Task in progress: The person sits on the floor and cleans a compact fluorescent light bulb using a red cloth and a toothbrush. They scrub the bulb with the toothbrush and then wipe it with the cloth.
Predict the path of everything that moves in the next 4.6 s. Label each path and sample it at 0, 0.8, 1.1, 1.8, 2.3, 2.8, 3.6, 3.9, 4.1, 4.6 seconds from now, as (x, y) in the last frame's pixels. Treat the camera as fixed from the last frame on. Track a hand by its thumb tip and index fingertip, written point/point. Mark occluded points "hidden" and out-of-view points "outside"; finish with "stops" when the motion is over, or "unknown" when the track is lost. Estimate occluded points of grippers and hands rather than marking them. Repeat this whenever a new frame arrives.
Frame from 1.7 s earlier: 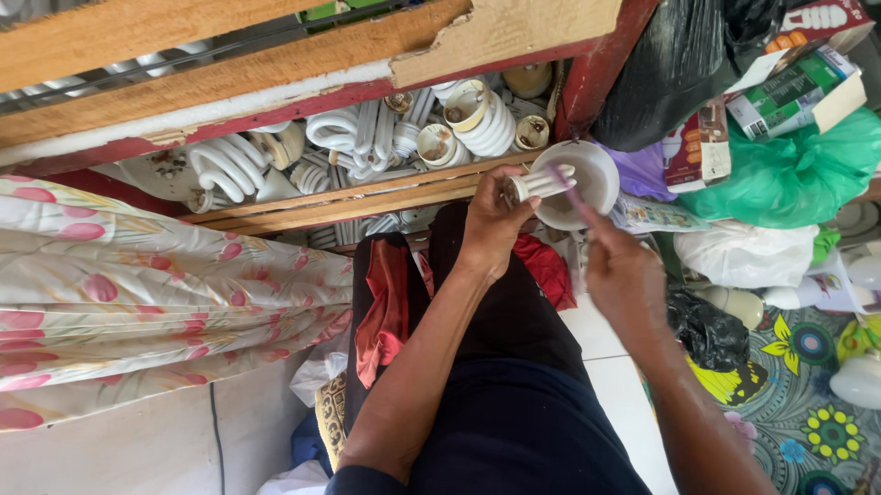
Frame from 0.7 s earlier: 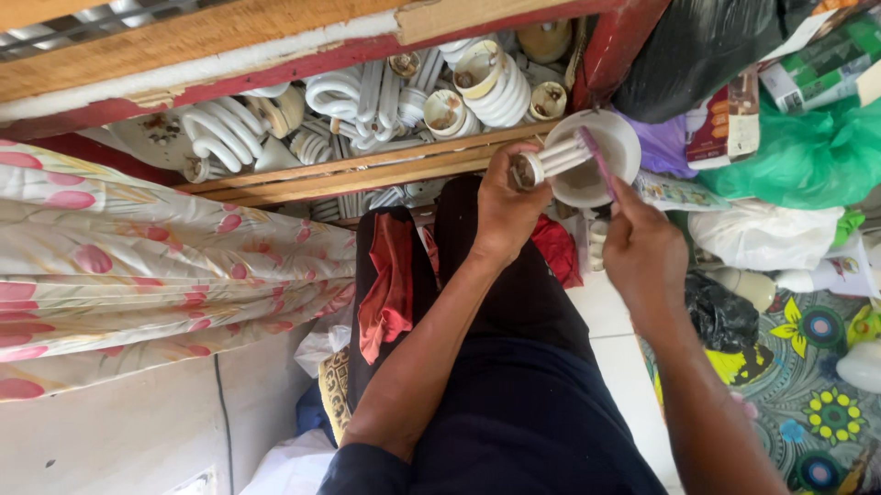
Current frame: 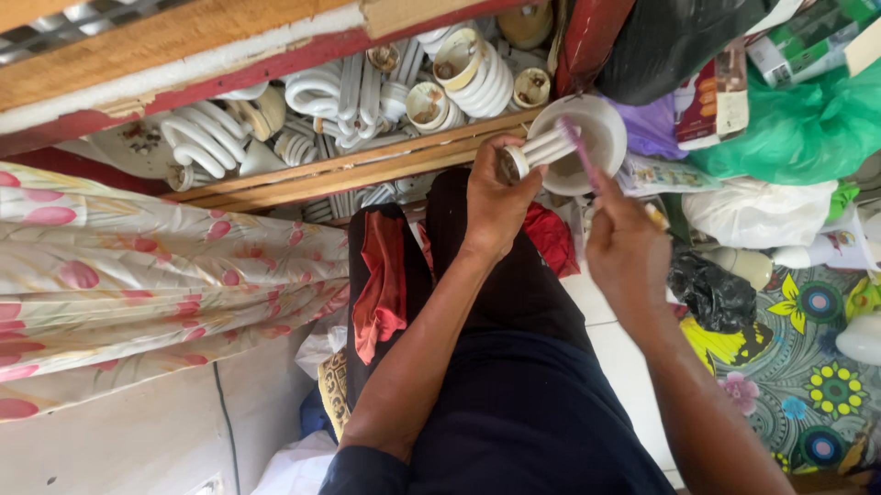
white U-tube fluorescent bulb: (540, 151) (540, 148) (543, 151) (538, 148) (537, 150) (545, 149) (531, 144) (519, 145) (518, 149) (536, 163)
pink toothbrush: (585, 157) (563, 170) (543, 178) (545, 176) (543, 175) (602, 165) (607, 177) (574, 197) (562, 197) (566, 201)
left hand: (541, 169)/(521, 143) (538, 166)/(525, 136) (540, 171)/(522, 142) (532, 166)/(520, 131) (537, 166)/(521, 125) (536, 167)/(521, 112) (515, 136)/(504, 119) (510, 116)/(510, 112) (490, 99)/(519, 116) (511, 109)/(538, 131)
right hand: (607, 205)/(590, 171) (579, 215)/(559, 177) (570, 225)/(557, 192) (574, 220)/(559, 188) (576, 223)/(558, 190) (623, 193)/(614, 175) (626, 219)/(616, 191) (595, 235)/(586, 200) (588, 245)/(578, 209) (598, 257)/(583, 223)

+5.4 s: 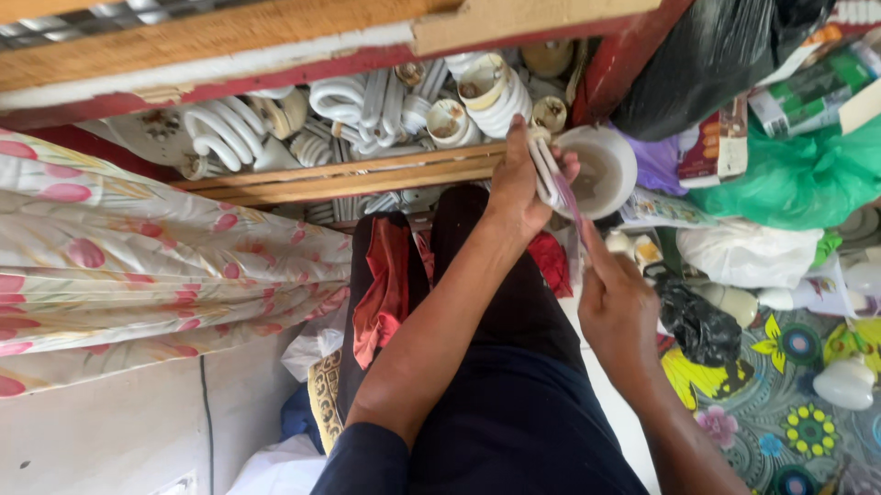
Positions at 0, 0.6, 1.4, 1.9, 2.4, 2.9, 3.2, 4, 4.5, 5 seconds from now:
white U-tube fluorescent bulb: (551, 173) (540, 175) (551, 181) (560, 191) (567, 209) (550, 195) (560, 205) stops
pink toothbrush: (575, 214) (565, 223) (573, 221) (582, 192) (605, 194) (613, 195) (595, 190) (587, 189) (592, 194) (602, 195)
left hand: (520, 120)/(550, 141) (514, 122)/(545, 149) (530, 128)/(556, 157) (541, 128)/(575, 166) (566, 149)/(593, 188) (548, 132)/(582, 170) (556, 145)/(587, 178) (564, 146)/(596, 185) (558, 148)/(577, 192) (556, 143)/(580, 184)
right hand: (595, 265)/(583, 226) (595, 277)/(581, 244) (592, 273)/(583, 232) (604, 233)/(595, 203) (621, 208)/(618, 199) (634, 214)/(630, 198) (622, 204)/(614, 191) (616, 199)/(608, 188) (612, 203)/(610, 194) (624, 208)/(623, 199)

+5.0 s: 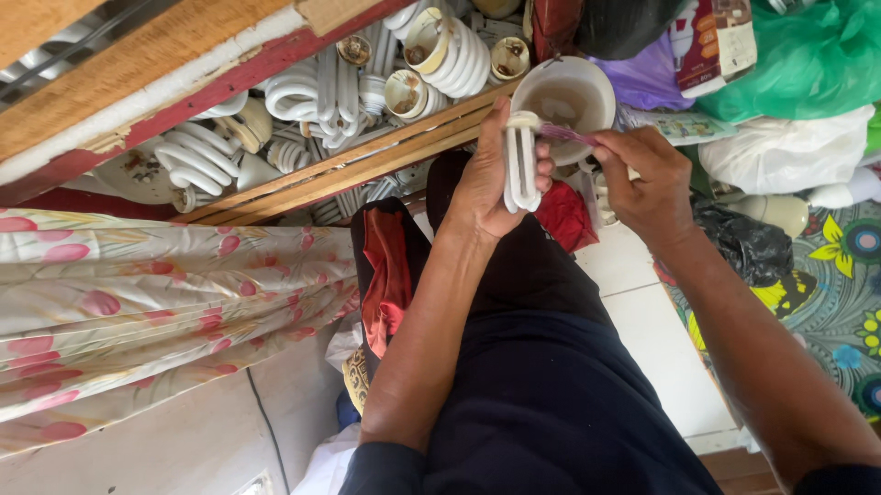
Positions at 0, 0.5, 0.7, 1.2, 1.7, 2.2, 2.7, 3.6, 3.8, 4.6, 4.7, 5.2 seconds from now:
white U-tube fluorescent bulb: (522, 162) (523, 164) (525, 167) (528, 164) (516, 156) (532, 164) (517, 161) (519, 165) (513, 165) (510, 169) (513, 163) (492, 154)
pink toothbrush: (571, 136) (556, 140) (574, 147) (566, 140) (571, 149) (551, 137) (567, 151) (563, 146) (565, 145) (552, 166) (555, 140) (559, 115)
left hand: (503, 94)/(543, 131) (515, 96)/(557, 138) (518, 102)/(556, 139) (519, 100)/(561, 139) (501, 93)/(539, 129) (519, 102)/(555, 140) (503, 100)/(540, 136) (512, 107)/(543, 146) (507, 109)/(537, 144) (501, 115)/(539, 150) (500, 111)/(542, 147) (480, 104)/(510, 136)
right hand: (598, 145)/(594, 136) (580, 144)/(572, 133) (594, 153)/(589, 143) (590, 148)/(582, 140) (594, 159)/(588, 149) (573, 141)/(566, 130) (590, 160)/(583, 149) (581, 152)/(574, 141) (580, 154)/(578, 144) (569, 172)/(559, 163) (572, 150)/(564, 139) (584, 141)/(577, 122)

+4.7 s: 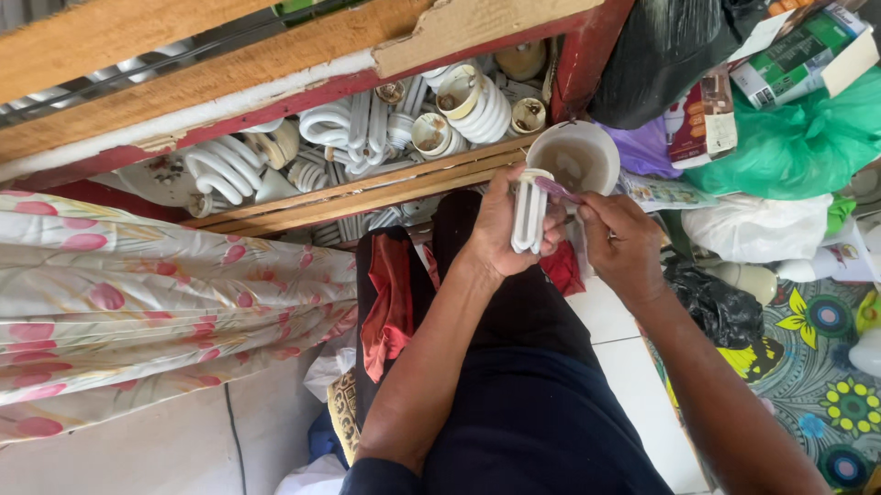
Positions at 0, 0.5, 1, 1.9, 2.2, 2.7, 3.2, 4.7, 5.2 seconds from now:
white U-tube fluorescent bulb: (530, 210) (510, 200) (515, 199) (461, 211) (364, 267) (286, 290) (247, 323) (270, 325) (263, 330)
pink toothbrush: (567, 195) (572, 174) (569, 162) (565, 142) stops
red cloth: (387, 305) (387, 305) (387, 305) (387, 305) (387, 305) (359, 334) (293, 368) (325, 330) (312, 355)
left hand: (524, 164)/(558, 200) (505, 155)/(528, 186) (513, 152)/(517, 177) (443, 182)/(447, 185) (338, 252)/(350, 251) (242, 289)/(269, 276) (244, 327)/(251, 304) (262, 343)/(261, 308) (269, 346)/(254, 309)
right hand: (584, 205)/(578, 195) (596, 199)/(591, 182) (565, 176)/(567, 176) (497, 223)/(492, 214) (408, 301)/(406, 294) (361, 327)/(364, 312) (242, 348)/(235, 332) (308, 329)/(307, 313) (281, 338)/(278, 330)

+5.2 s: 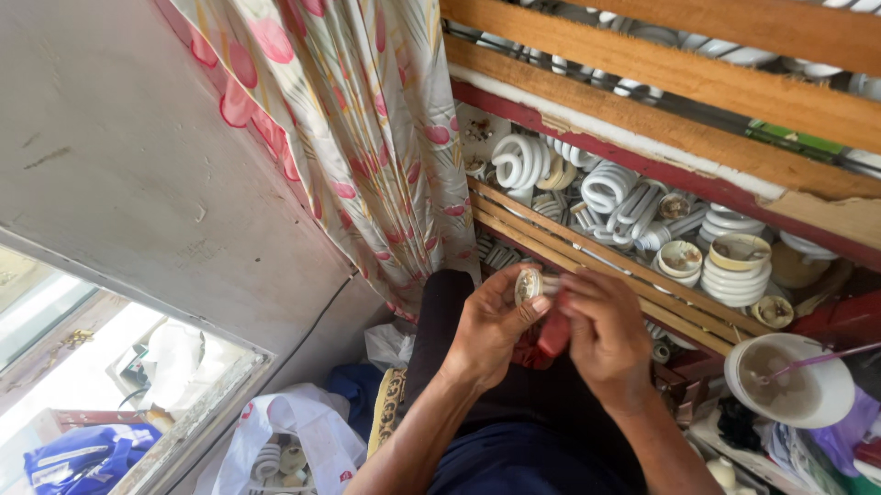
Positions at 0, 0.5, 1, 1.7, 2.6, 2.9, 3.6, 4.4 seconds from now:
white U-tube fluorescent bulb: (540, 287) (547, 300) (558, 303) (551, 305) (565, 315) (570, 320) (563, 318) (568, 312)
red cloth: (551, 333) (560, 337) (571, 340) (566, 342) (593, 339) (592, 345) (593, 340) (581, 336)
left hand: (546, 302)/(536, 269) (564, 317)/(552, 277) (581, 323)/(571, 278) (568, 322)/(561, 282) (572, 336)/(561, 293) (584, 344)/(574, 300) (578, 335)/(562, 292) (562, 326)/(553, 291)
right hand: (566, 305)/(570, 299) (563, 301)/(567, 295) (573, 295)/(573, 296) (563, 304)/(565, 302) (596, 307)/(599, 302) (598, 314)/(600, 308) (595, 307)/(597, 304) (612, 308)/(612, 305)

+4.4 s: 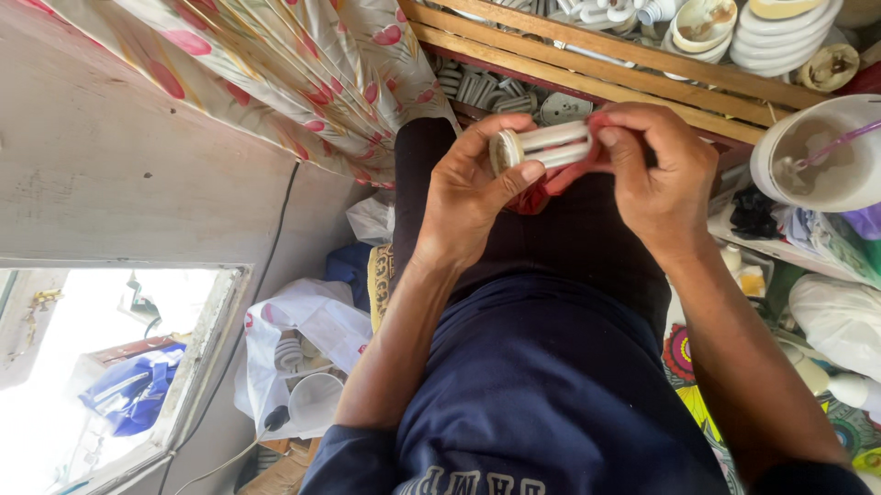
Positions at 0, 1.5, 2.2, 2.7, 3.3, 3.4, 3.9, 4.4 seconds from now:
white U-tube fluorescent bulb: (542, 146) (499, 136) (530, 128) (531, 150) (527, 165) (530, 166) (526, 160) (523, 163)
red cloth: (562, 176) (553, 173) (545, 189) (532, 209) (551, 195) (560, 195) (567, 187) (568, 188)
left hand: (536, 167)/(519, 120) (502, 144)/(488, 109) (535, 128)/(522, 104) (541, 143)/(524, 129) (539, 176)/(517, 142) (536, 170)/(517, 140) (521, 171)/(502, 133) (520, 176)/(502, 134)
right hand: (603, 124)/(602, 120) (548, 137)/(548, 131) (572, 143)/(562, 136) (569, 161)/(561, 154) (566, 167)/(561, 173) (572, 168)/(574, 169) (568, 154)/(570, 147) (567, 154)/(572, 133)

